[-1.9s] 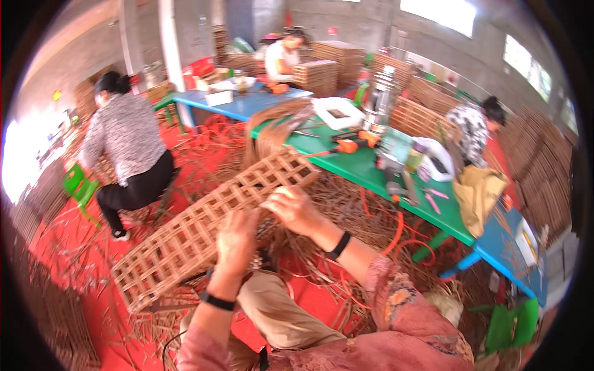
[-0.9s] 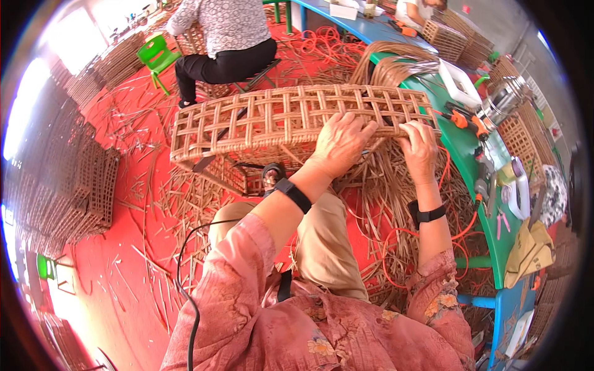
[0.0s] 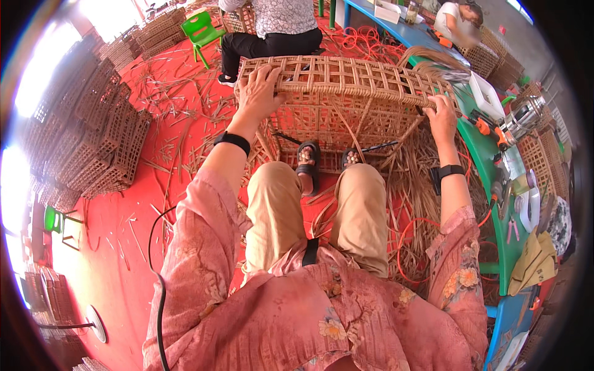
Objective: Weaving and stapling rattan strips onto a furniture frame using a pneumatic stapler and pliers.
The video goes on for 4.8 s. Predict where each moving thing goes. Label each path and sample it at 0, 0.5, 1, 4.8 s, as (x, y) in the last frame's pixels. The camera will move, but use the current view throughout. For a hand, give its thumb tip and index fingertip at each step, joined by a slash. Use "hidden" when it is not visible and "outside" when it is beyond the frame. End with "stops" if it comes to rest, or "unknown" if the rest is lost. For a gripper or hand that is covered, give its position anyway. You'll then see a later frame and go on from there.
woven rattan basket frame: (343, 111) (339, 100) (330, 86) (278, 94)
long rattan strip: (349, 132) (349, 132) (334, 114) (310, 112)
left hand: (283, 96)/(279, 68) (286, 80)/(280, 56) (288, 60)/(284, 43) (158, 77)/(145, 75)
right hand: (427, 109)/(431, 99) (419, 95)/(423, 86) (324, 70)/(327, 71) (347, 123)/(349, 127)

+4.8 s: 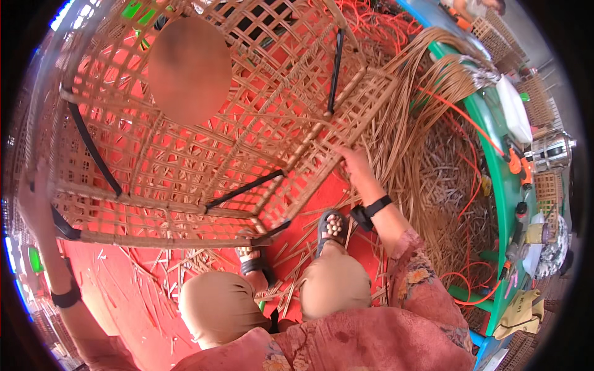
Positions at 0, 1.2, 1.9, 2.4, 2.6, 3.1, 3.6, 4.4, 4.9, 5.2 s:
woven rattan basket frame: (213, 130) (279, 111) (174, 155) (186, 166) (188, 182) (192, 203) (190, 212) stops
long rattan strip: (278, 128) (197, 113) (169, 214) (289, 219) (310, 182) (311, 181) (307, 240) (250, 368) outside outside
left hand: (37, 162)/(29, 158) (248, 184)/(251, 184) (98, 124)/(91, 98) (97, 158)/(88, 125) (101, 182)/(88, 152) (104, 221)/(80, 195) (104, 232)/(80, 210) (154, 312)/(105, 317) outside outside
right hand: (335, 145)/(338, 148) (175, 27)/(182, 11) (170, 171)/(136, 152) (320, 191)/(308, 157) (349, 147)/(326, 103) (352, 148)/(351, 139) (348, 214)/(351, 190) outside unknown

